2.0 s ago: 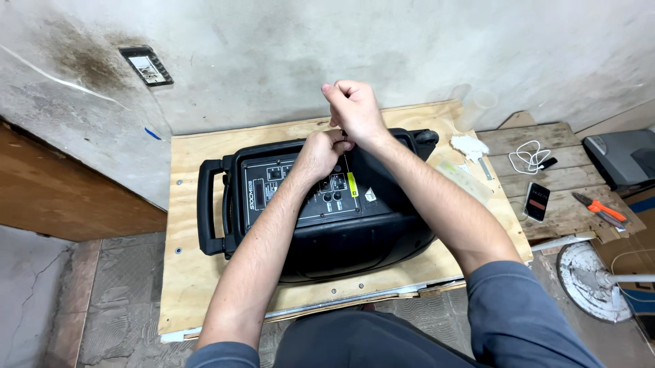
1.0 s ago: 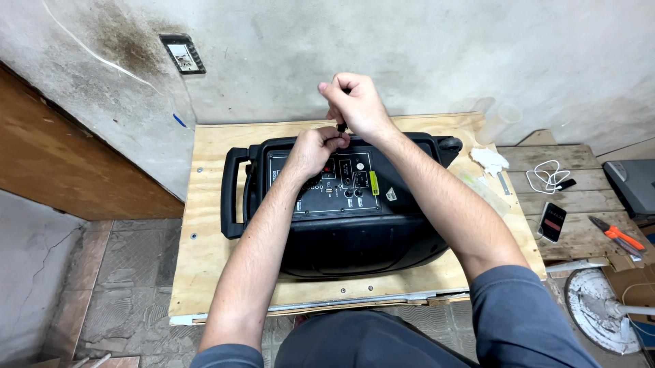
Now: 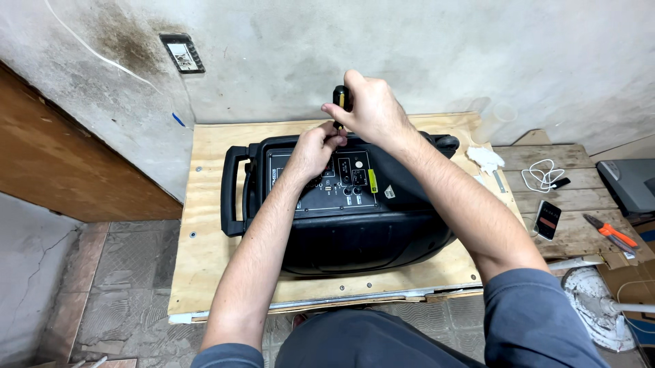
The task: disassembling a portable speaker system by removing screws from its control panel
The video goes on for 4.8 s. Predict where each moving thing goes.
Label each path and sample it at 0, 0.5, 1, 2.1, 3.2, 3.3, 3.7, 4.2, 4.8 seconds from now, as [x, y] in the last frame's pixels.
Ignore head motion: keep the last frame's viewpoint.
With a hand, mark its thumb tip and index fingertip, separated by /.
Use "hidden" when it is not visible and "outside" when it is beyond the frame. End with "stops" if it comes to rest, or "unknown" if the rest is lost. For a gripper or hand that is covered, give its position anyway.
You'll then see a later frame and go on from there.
left hand: [342, 138]/[344, 137] [341, 136]/[344, 136] [344, 140]/[347, 139] [344, 141]/[343, 135] [337, 142]/[343, 143] [339, 139]/[342, 139] [348, 138]/[342, 120] stops
right hand: [329, 108]/[349, 98] [337, 110]/[332, 87] [339, 111]/[332, 89] [333, 111]/[340, 90] [358, 102]/[342, 94] [341, 106]/[350, 99] [324, 101]/[356, 102] [348, 118]/[348, 108] [340, 116]/[327, 88]

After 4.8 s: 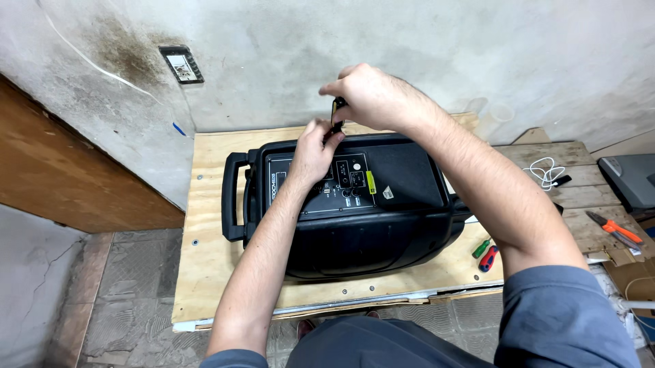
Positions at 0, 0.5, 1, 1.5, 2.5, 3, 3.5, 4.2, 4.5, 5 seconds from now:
black and yellow screwdriver: [337, 117] [339, 120] [341, 121] [338, 123] [296, 120] [293, 118] [300, 114] [304, 118] [304, 123] [298, 115]
left hand: [341, 134]/[338, 127] [345, 135]/[337, 125] [341, 136]/[335, 112] [342, 135]/[337, 137] [303, 134]/[298, 122] [300, 133]/[300, 125] [303, 134]/[302, 125] [302, 136]/[296, 111] [305, 139]/[297, 113] [299, 134]/[293, 115]
right hand: [336, 120]/[323, 93] [331, 121]/[348, 109] [336, 115]/[336, 108] [333, 115]/[348, 113] [287, 118]/[285, 100] [294, 111]/[288, 95] [292, 123]/[294, 101] [299, 120]/[301, 104] [297, 122]/[307, 113] [288, 132]/[299, 112]

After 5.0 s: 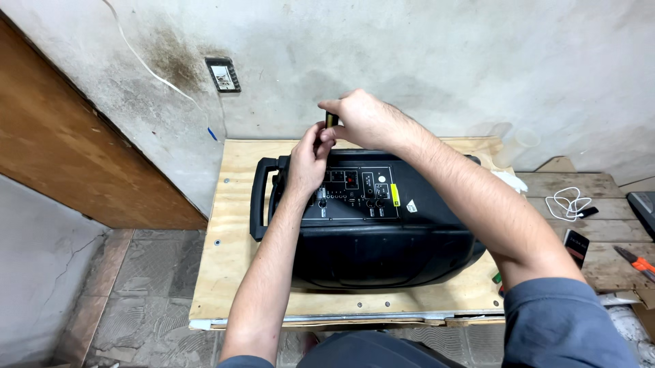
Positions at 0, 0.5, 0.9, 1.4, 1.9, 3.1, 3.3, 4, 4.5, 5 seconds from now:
black and yellow screwdriver: [331, 124] [333, 126] [327, 126] [327, 133] [327, 144] [303, 138] [303, 126] [299, 127] [300, 133] [296, 134]
left hand: [329, 142]/[324, 124] [334, 141]/[331, 124] [329, 142]/[326, 123] [337, 147]/[329, 133] [325, 144]/[315, 130] [304, 156]/[304, 150] [301, 154]/[302, 148] [300, 150]/[299, 149] [307, 153]/[294, 126] [296, 152]/[291, 129]
right hand: [321, 138]/[332, 120] [329, 129]/[332, 113] [324, 126]/[326, 115] [321, 133]/[325, 122] [311, 107]/[321, 129] [287, 95]/[299, 114] [286, 105]/[292, 105] [300, 135]/[280, 106] [283, 131]/[315, 122] [293, 127]/[290, 119]

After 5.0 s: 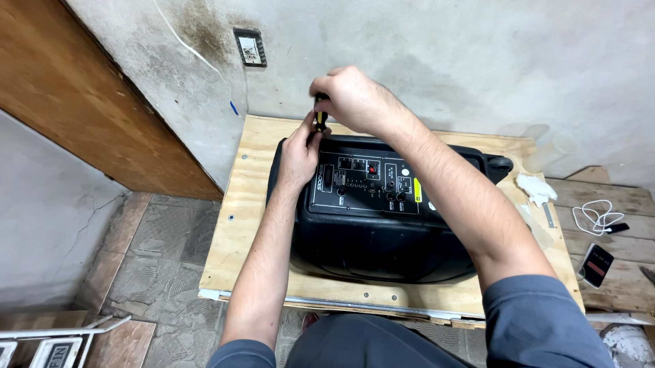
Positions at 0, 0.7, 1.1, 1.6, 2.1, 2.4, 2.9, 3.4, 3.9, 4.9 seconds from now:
black portable speaker: [383, 208] [383, 208] [383, 208] [383, 208] [383, 208] [383, 208] [387, 212] [399, 211] [378, 189] [460, 151]
black and yellow screwdriver: [320, 114] [322, 118] [323, 115] [322, 118] [321, 121] [343, 117] [524, 237] [504, 264] [503, 199] [489, 263]
left hand: [318, 134]/[315, 109] [327, 135]/[322, 125] [325, 133]/[328, 129] [317, 138]/[322, 133] [320, 138]/[328, 133] [325, 139]/[326, 128] [278, 190]/[272, 175] [282, 176]/[283, 169] [345, 109]/[308, 81] [424, 87]/[419, 50]
right hand: [319, 107]/[315, 98] [308, 114]/[329, 105] [308, 119]/[327, 104] [310, 84]/[310, 107] [308, 124]/[305, 113] [328, 109]/[333, 104] [514, 225]/[518, 221] [498, 249]/[525, 234] [493, 190]/[510, 175] [462, 253]/[510, 207]

